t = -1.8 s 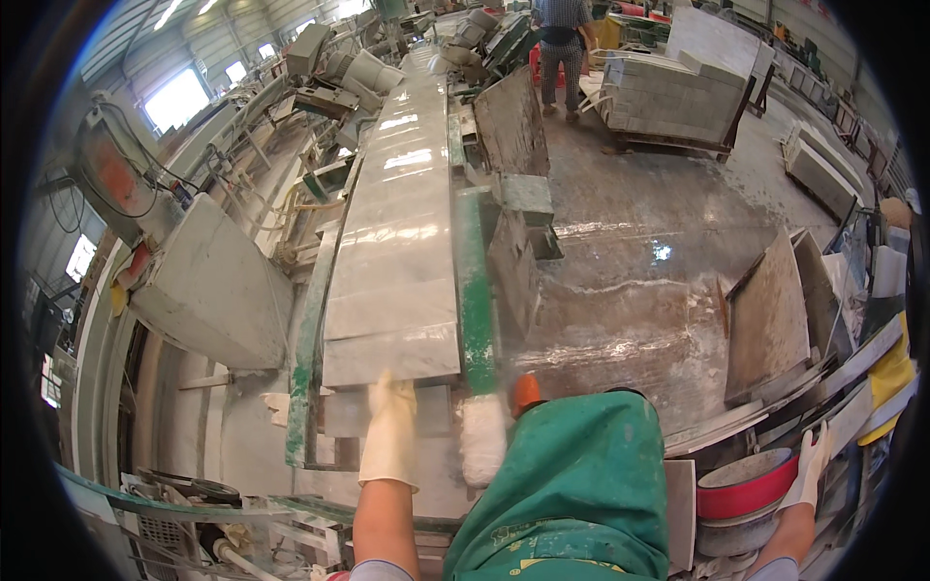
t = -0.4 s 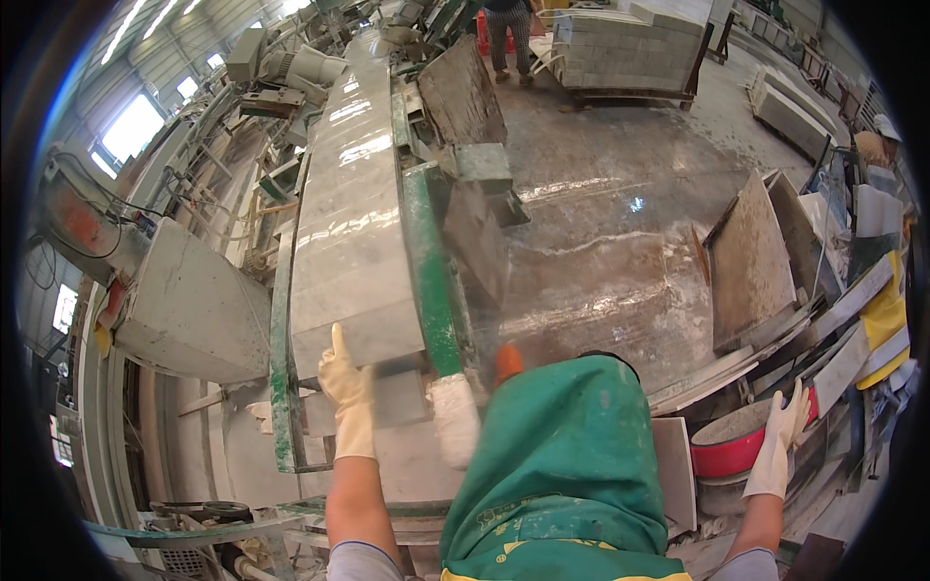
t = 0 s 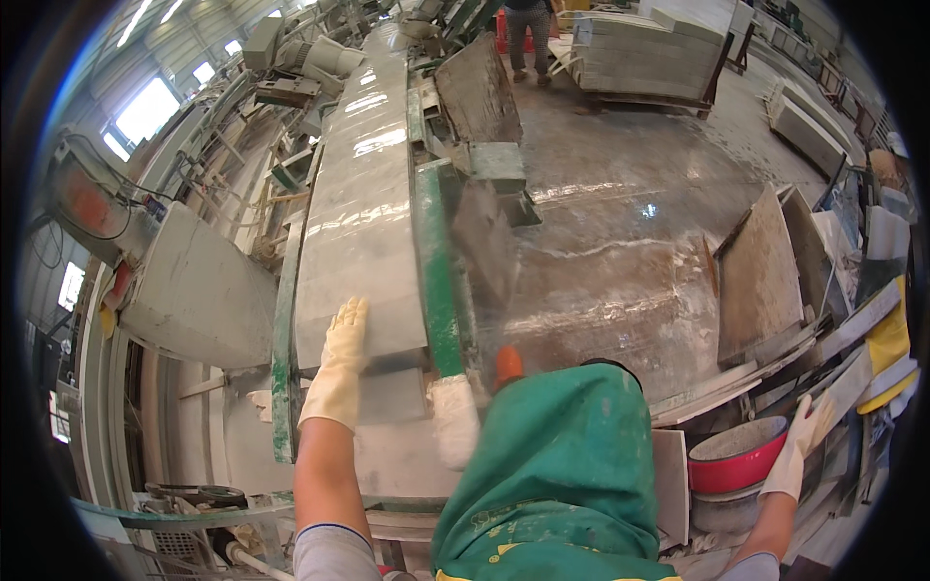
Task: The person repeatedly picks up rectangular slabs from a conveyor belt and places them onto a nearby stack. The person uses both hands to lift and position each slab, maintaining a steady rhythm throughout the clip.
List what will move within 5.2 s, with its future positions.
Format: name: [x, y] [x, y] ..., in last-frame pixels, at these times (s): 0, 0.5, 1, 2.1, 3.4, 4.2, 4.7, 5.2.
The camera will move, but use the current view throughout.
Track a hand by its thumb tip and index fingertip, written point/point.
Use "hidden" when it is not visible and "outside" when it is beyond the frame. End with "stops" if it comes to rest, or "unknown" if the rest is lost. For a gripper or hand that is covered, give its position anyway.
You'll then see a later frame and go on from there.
rectangular pale marble slab: [362, 333] [360, 330] [360, 329] [360, 322] [356, 316] stops
left hand: [361, 354]/[362, 301] [358, 340]/[364, 300] [356, 332]/[363, 298] [355, 325]/[364, 292] [355, 326]/[368, 286] [354, 330]/[367, 282] stops

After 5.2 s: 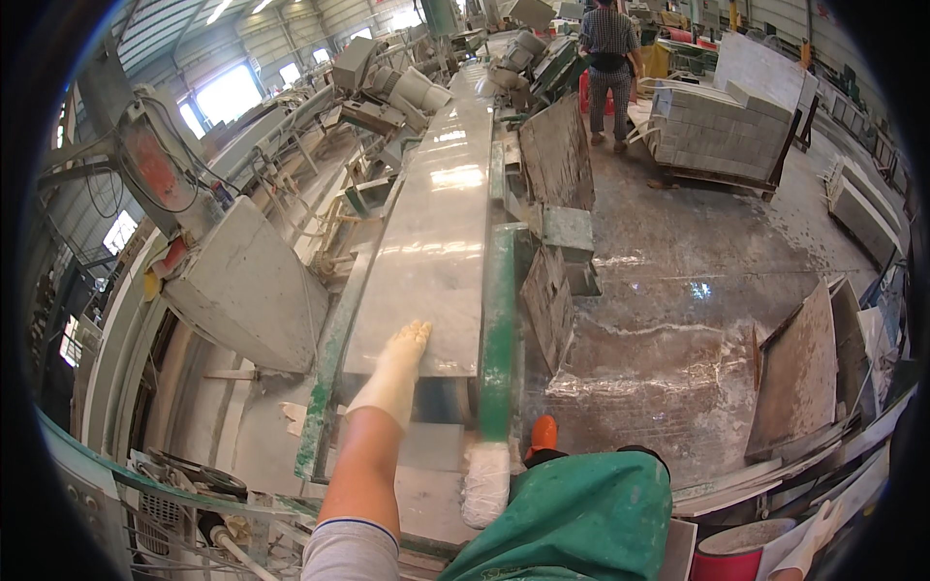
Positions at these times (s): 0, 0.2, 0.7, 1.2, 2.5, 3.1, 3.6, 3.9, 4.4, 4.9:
rectangular pale marble slab: [411, 353] [414, 350] [417, 330] stops
left hand: [407, 373]/[425, 323] [409, 366]/[426, 323] [421, 375]/[407, 330] [398, 466]/[384, 445] [392, 438]/[390, 436] [452, 404]/[449, 381] [512, 393]/[519, 370] stops
right hand: [828, 504]/[840, 501] [824, 505]/[839, 504] [787, 521]/[810, 520] [804, 506]/[830, 491] [775, 457]/[788, 428] [826, 502]/[839, 500] [816, 510]/[830, 510] [812, 514]/[828, 512] [807, 517]/[823, 515] [802, 520]/[819, 517]

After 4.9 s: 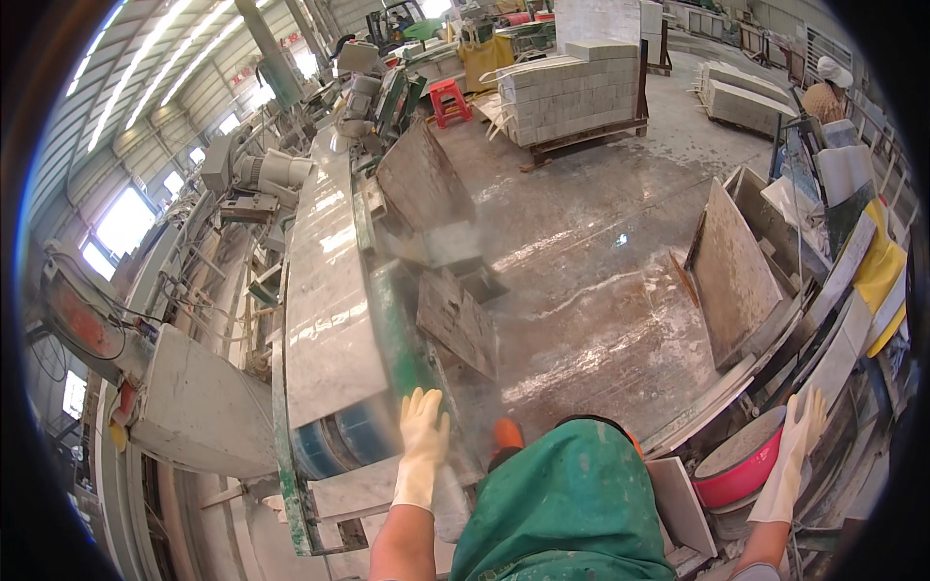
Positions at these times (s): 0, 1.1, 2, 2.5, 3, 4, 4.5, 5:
rectangular pale marble slab: [840, 353] [835, 366] [826, 385] [829, 380] [796, 429] [483, 365] [353, 419] [349, 406]
right hand: [797, 400]/[815, 388] [786, 411]/[803, 393] [817, 370]/[830, 358] [813, 374]/[828, 366] [782, 415]/[816, 397] [526, 391]/[460, 363] [590, 352]/[562, 312] [721, 372]/[717, 337]

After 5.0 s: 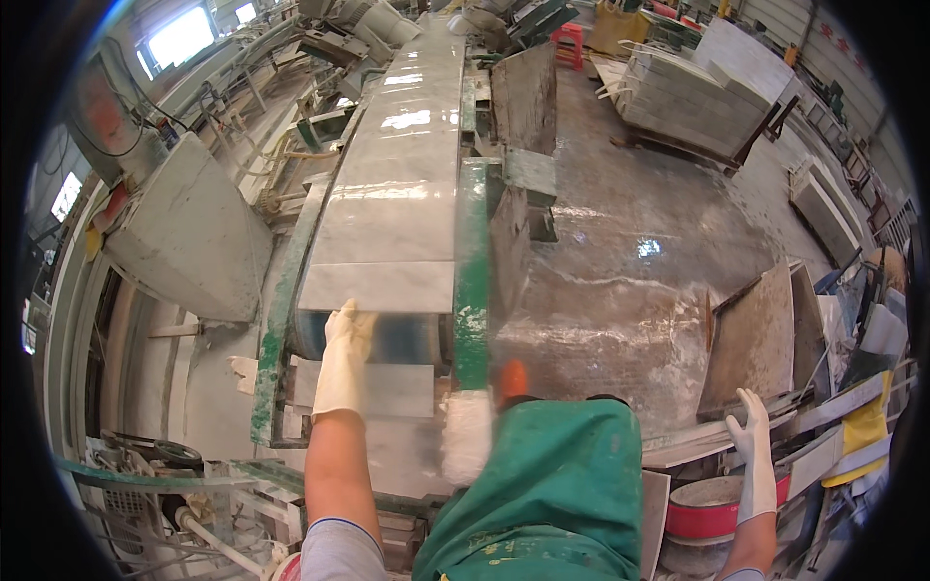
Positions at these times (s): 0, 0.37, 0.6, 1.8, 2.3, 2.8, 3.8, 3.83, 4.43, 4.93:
rectangular pale marble slab: [376, 286] [373, 285] [372, 283] [381, 263] stops
rectangular pale marble slab: [815, 460] [815, 460] [815, 460] [815, 460] [815, 460] [812, 465] [799, 481] [800, 480] [780, 366] [403, 310]
left hand: [346, 302]/[352, 300] [344, 296]/[351, 295] [345, 293]/[347, 300] [486, 331]/[491, 302] [481, 330]/[486, 303] [484, 329]/[490, 304] [502, 329]/[504, 305] [502, 329]/[504, 306] [569, 321]/[562, 295] [386, 323]/[381, 305]
right hand: [733, 420]/[743, 389] [723, 423]/[731, 394] [719, 429]/[728, 403] [785, 461]/[797, 463] [792, 460]/[803, 461] [790, 460]/[801, 462] [757, 472]/[777, 476] [757, 472]/[778, 474] [755, 412]/[776, 369] [500, 345]/[462, 294]

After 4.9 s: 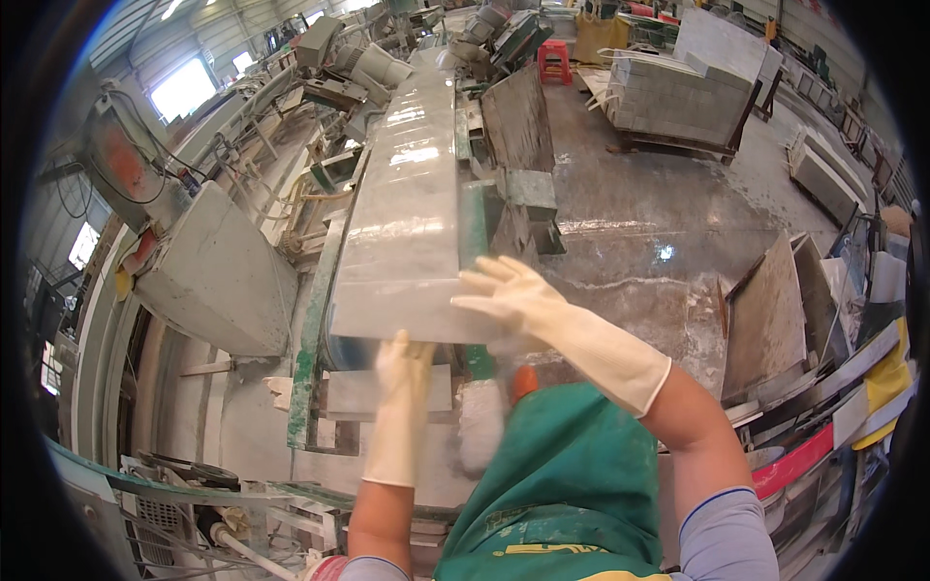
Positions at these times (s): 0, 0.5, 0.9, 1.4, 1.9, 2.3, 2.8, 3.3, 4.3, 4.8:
rectangular pale marble slab: [414, 311] [392, 319] [393, 315] [393, 313] [394, 310] [397, 293] stops
left hand: [404, 330]/[399, 316] [391, 333]/[382, 325] [390, 327]/[383, 322] [381, 328]/[379, 324] [382, 326]/[385, 330] [379, 334]/[381, 331] [503, 336]/[505, 307] [500, 339]/[504, 314] [504, 333]/[505, 314] [506, 332]/[507, 313]
right hand: [502, 337]/[464, 295] [717, 344]/[722, 313] [740, 377]/[747, 352] [749, 392]/[757, 367] [749, 404]/[757, 382] [794, 406]/[808, 391] [819, 422]/[825, 423] [816, 435]/[828, 435] [808, 434]/[822, 434] [805, 436]/[820, 435]

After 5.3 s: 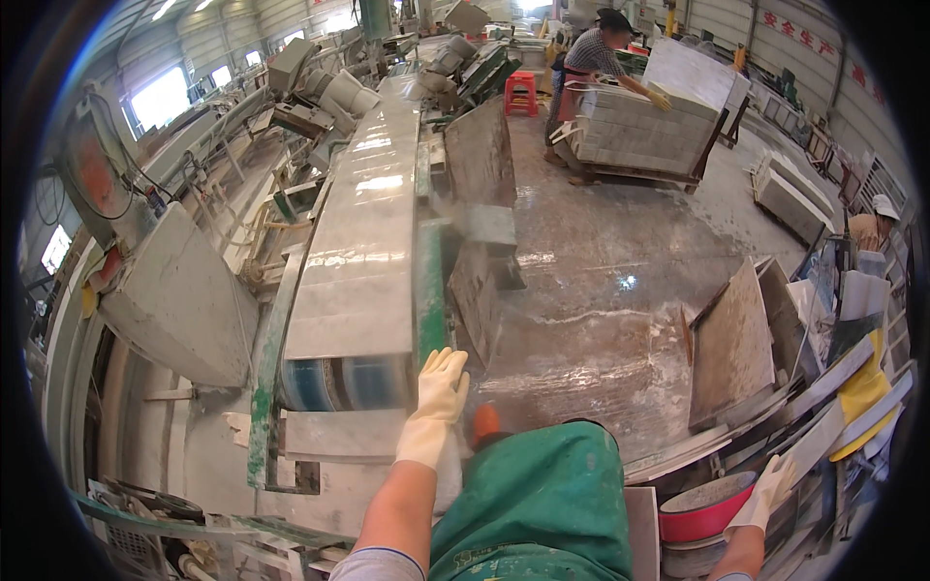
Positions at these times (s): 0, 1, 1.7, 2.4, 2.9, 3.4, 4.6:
rectangular pale marble slab: [806, 452] [795, 462] [769, 400] [356, 368] [348, 366] [348, 361] [346, 355]
left hand: [465, 374]/[465, 355] [468, 373]/[470, 357] [479, 364]/[470, 345] [341, 385]/[335, 375] [334, 382]/[329, 377] [332, 371]/[333, 368] [462, 370]/[463, 343]
right hand: [776, 457]/[792, 455] [763, 473]/[790, 472] [749, 435]/[771, 408] [472, 382]/[443, 334] [697, 407]/[708, 381] [696, 429]/[705, 406] [788, 442]/[797, 440]

